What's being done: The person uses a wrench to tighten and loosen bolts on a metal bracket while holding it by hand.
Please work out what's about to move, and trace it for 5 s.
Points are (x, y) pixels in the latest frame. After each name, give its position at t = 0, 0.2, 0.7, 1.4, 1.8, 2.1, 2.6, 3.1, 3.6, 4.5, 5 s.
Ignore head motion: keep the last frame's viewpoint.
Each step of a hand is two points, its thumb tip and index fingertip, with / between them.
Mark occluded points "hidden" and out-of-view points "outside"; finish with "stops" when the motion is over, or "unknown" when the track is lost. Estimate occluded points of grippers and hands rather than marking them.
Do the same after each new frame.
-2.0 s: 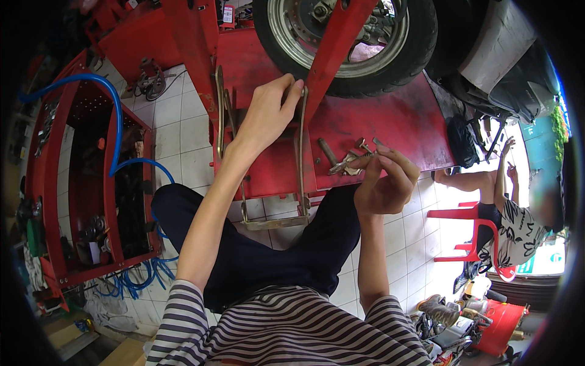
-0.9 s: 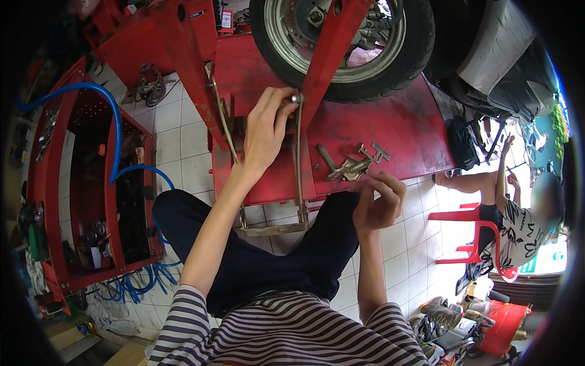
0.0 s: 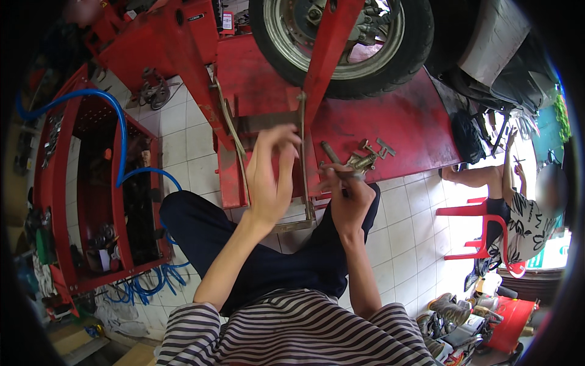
silver combination wrench: (342, 170) (346, 180) (336, 177) (337, 180) (335, 182) (335, 175) (303, 156) (293, 138) (297, 137) (294, 136) (291, 135)
left hand: (290, 146)/(291, 135) (292, 101)/(291, 95) (297, 95)/(294, 96) (295, 91)/(292, 97) (297, 93)/(293, 92) (278, 109)/(282, 116) (293, 135)/(292, 137) (292, 113)/(297, 113) (295, 119)/(299, 120) (294, 116)/(292, 124) (296, 111)/(291, 120)
right hand: (329, 175)/(325, 168) (333, 177)/(328, 172) (321, 180)/(315, 172) (318, 182)/(314, 174) (316, 185)/(313, 176) (316, 180)/(313, 171) (295, 162)/(296, 169) (295, 170)/(299, 153) (301, 166)/(293, 158) (298, 165)/(292, 150) (294, 159)/(291, 150)

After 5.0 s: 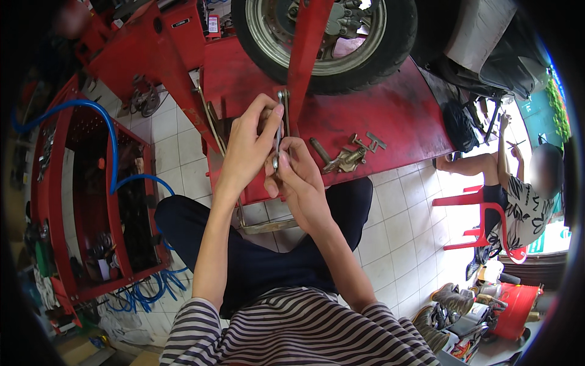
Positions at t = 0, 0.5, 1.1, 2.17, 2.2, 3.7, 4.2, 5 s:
silver combination wrench: (278, 132) (280, 127) (287, 120) (272, 62) (269, 59) (267, 74) (273, 87) (317, 187)
left hand: (282, 108)/(278, 117) (279, 121)/(276, 115) (273, 114)/(279, 96) (280, 81)/(274, 81) (280, 80)/(273, 80) (272, 77)/(280, 86) (273, 85)/(275, 95) (305, 197)/(301, 192)
right hand: (282, 156)/(279, 147) (285, 155)/(277, 148) (299, 146)/(285, 127) (343, 157)/(343, 142) (344, 157)/(344, 142) (348, 169)/(348, 160) (347, 172)/(349, 163) (332, 184)/(321, 178)

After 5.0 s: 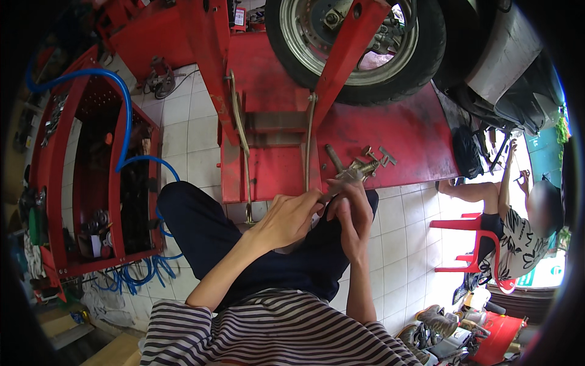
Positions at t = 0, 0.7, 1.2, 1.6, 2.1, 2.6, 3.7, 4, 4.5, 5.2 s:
silver combination wrench: (329, 194) (311, 135) (310, 134) (307, 135) (298, 134) (302, 135) (315, 83) (318, 78) (307, 71) hidden
left hand: (316, 202)/(313, 197) (305, 122)/(324, 136) (308, 119)/(320, 136) (307, 118)/(303, 136) (302, 116)/(300, 135) (306, 115)/(296, 132) (307, 105)/(308, 93) (306, 102)/(306, 95) (309, 98)/(301, 97) (306, 84)/(302, 106)
right hand: (345, 193)/(335, 186) (315, 156)/(311, 157) (301, 156)/(302, 154) (290, 162)/(296, 155) (281, 164)/(285, 153) (286, 163)/(294, 154) (310, 91)/(300, 49) (340, 105)/(393, 57) (407, 171)/(437, 170) (395, 174)/(426, 179)

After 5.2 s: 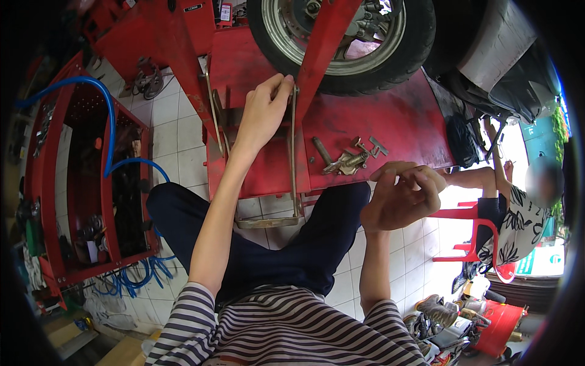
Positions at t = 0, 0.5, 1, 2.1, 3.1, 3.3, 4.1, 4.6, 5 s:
silver combination wrench: hidden hidden hidden (347, 194) (337, 205) (337, 205) (334, 209) stops
left hand: (289, 76)/(285, 98) (285, 86)/(280, 82) (284, 88)/(285, 84) (286, 94)/(285, 87) (284, 83)/(284, 100) (289, 85)/(286, 88) (286, 81)/(284, 98) (285, 79)/(285, 103) (285, 78)/(288, 106)
right hand: (384, 166)/(417, 172) (380, 174)/(406, 174) (385, 180)/(403, 178) (332, 190)/(328, 190) (322, 199)/(319, 199) (322, 199)/(318, 200) (321, 203)/(316, 204) (319, 207)/(317, 206) (319, 208)/(317, 206)

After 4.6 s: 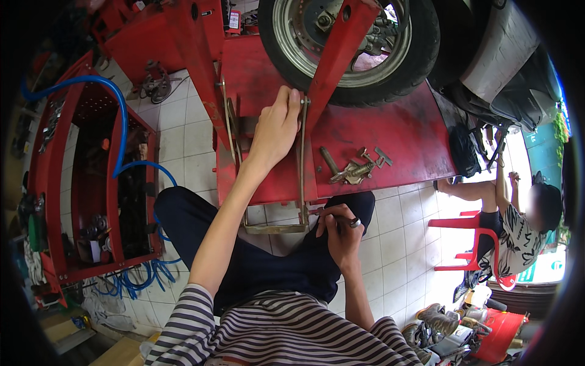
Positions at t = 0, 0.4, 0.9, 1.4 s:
left hand: (297, 90)/(296, 113) (297, 89)/(299, 116) (300, 95)/(297, 104) (288, 116)/(297, 135)

